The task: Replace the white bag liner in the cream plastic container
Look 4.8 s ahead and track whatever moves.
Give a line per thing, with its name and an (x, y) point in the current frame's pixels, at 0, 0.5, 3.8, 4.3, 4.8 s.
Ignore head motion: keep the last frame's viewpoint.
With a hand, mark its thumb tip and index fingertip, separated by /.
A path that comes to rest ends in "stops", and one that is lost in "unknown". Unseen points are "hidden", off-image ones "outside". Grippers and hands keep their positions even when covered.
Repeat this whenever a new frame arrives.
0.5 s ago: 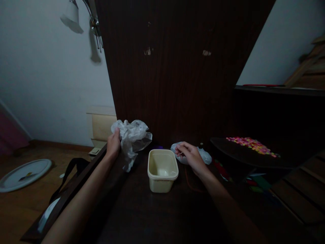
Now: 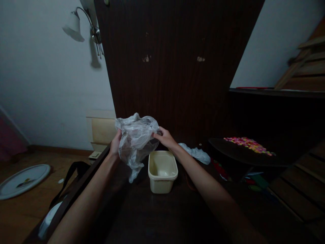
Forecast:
white plastic bag liner: (136, 142) (140, 142) (162, 175) (160, 171) (159, 173)
right hand: (150, 134)/(151, 130) (160, 132)/(162, 130) (168, 153)/(166, 148) (186, 149)/(186, 152) (179, 161)/(182, 163)

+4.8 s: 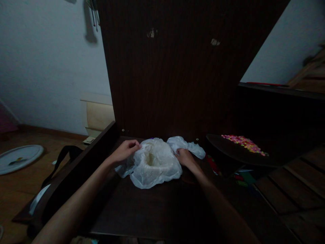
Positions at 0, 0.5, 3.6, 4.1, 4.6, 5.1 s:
white plastic bag liner: (154, 163) (156, 165) (155, 172) (154, 170) (156, 172) (156, 167)
left hand: (143, 146)/(139, 151) (145, 161)/(141, 157) (154, 161)/(155, 147) (153, 163)/(154, 151) (153, 162)/(153, 151) (157, 180)/(152, 145)
right hand: (174, 154)/(177, 156) (167, 142)/(168, 147) (154, 170)/(155, 167) unknown

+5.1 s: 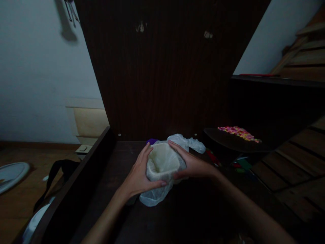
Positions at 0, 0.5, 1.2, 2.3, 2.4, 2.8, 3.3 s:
left hand: (164, 184)/(154, 148) (159, 184)/(143, 147) (133, 174)/(138, 171) (148, 141)/(156, 143) (150, 142)/(156, 145) (150, 144)/(153, 145) (150, 145)/(154, 149)
right hand: (173, 180)/(167, 144) (167, 185)/(164, 154) (182, 162)/(178, 160) unknown

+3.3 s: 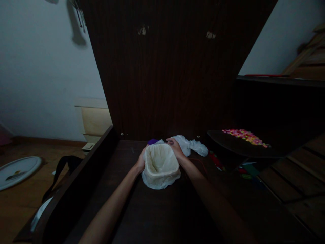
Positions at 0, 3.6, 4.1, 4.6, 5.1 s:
left hand: (150, 145)/(154, 149) (149, 145)/(157, 154) (140, 144)/(146, 148) (135, 161)/(139, 158) (143, 164)/(152, 157)
right hand: (163, 140)/(162, 139) (163, 160)/(156, 165) (186, 173)/(180, 148) (182, 156)/(175, 149) (178, 159)/(168, 153)

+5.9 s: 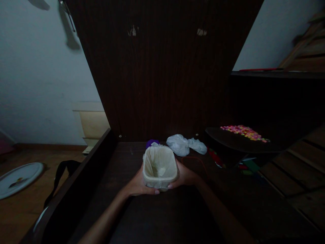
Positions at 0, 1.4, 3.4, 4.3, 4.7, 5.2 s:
white plastic bag liner: (159, 167) (162, 171) (161, 175) (162, 171) stops
brown square rim ring: (194, 167) (194, 167) hidden (193, 170) (199, 168) (163, 163)
left hand: (159, 193)/(151, 155) (147, 149)/(157, 152) (148, 153)/(157, 157) (146, 148)/(151, 154) (138, 149)/(143, 150) (143, 170)/(145, 144)
right hand: (170, 192)/(164, 152) (169, 140)/(166, 142) (146, 188)/(150, 184) (200, 189)/(190, 158) (202, 184)/(193, 157) (168, 186)/(161, 147)

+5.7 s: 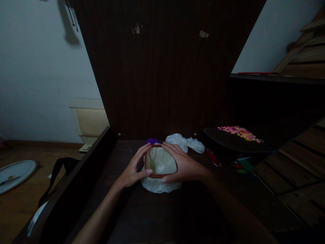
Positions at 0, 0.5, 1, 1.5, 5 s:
left hand: (152, 171)/(152, 147) (151, 172)/(152, 148) (152, 172)/(152, 150) (160, 186)/(153, 151) (159, 188)/(142, 149)
right hand: (162, 185)/(159, 145) (170, 178)/(166, 144) (171, 181)/(167, 147) (168, 187)/(173, 147) (183, 149)/(173, 138)

